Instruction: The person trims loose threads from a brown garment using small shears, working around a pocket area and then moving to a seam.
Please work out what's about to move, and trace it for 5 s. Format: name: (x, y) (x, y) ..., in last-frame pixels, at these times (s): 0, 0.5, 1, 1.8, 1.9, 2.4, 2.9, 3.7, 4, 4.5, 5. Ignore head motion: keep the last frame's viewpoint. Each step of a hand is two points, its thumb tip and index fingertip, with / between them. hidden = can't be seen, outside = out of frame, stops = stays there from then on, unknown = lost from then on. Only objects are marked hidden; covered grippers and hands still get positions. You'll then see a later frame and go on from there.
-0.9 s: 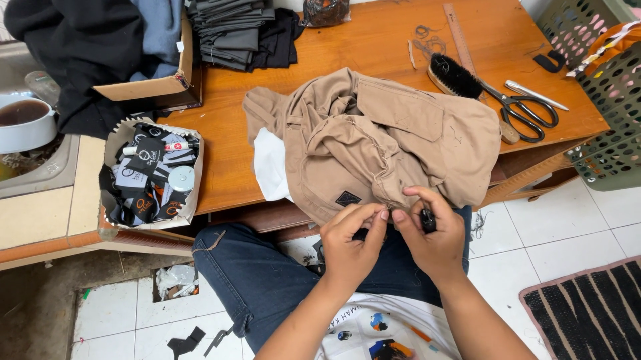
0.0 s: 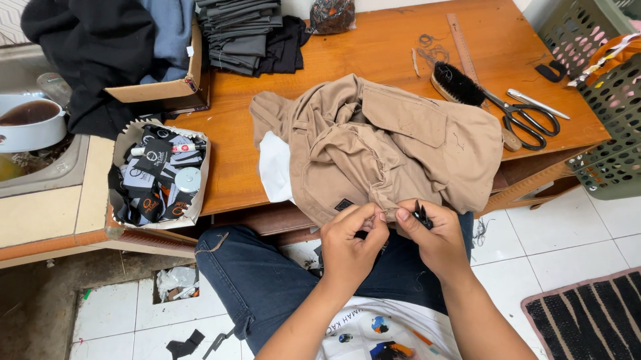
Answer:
small black thread snips: (422, 216) (431, 228) (416, 238) (411, 218) (412, 218) (408, 214) (408, 214) (410, 215) (432, 221) (441, 217) (427, 201)
left hand: (378, 213)/(383, 213) (373, 215)/(375, 212) (365, 217)/(372, 220) (388, 196)/(393, 209) (389, 196)/(395, 207) (390, 194)/(392, 214) (390, 197)/(391, 214) (388, 197)/(391, 214) (390, 197)/(391, 215) (379, 201)/(388, 213) (382, 198)/(382, 185)
right hand: (396, 210)/(389, 220) (447, 214)/(416, 210) (407, 231)/(406, 225) (407, 214)/(400, 221) (408, 215)/(400, 222) (411, 216)/(401, 231) (410, 216)/(399, 231) (414, 218)/(403, 236) (393, 216)/(429, 201) (409, 207)/(426, 195) (410, 198)/(405, 199)

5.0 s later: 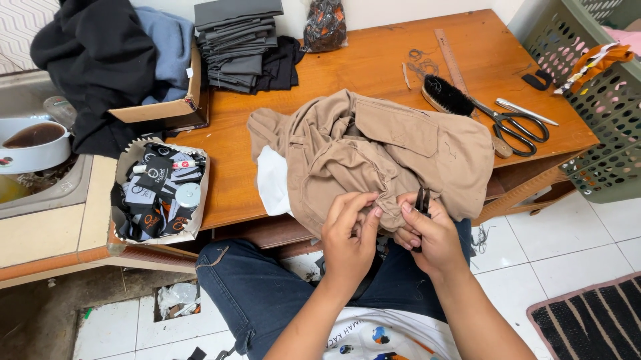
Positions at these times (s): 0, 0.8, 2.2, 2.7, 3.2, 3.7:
small black thread snips: (421, 208) (426, 256) (414, 210) (440, 226) (424, 235) (436, 211)
left hand: (375, 207)/(374, 194) (361, 223)/(367, 222) (387, 210)/(371, 199) (383, 209)/(385, 207) (393, 210)/(392, 208) (357, 152)/(350, 144)
right hand: (404, 206)/(399, 207) (398, 230)/(405, 232) (403, 198)/(395, 198) (422, 204)/(422, 207) (402, 210)/(400, 213) (412, 209)/(413, 211)

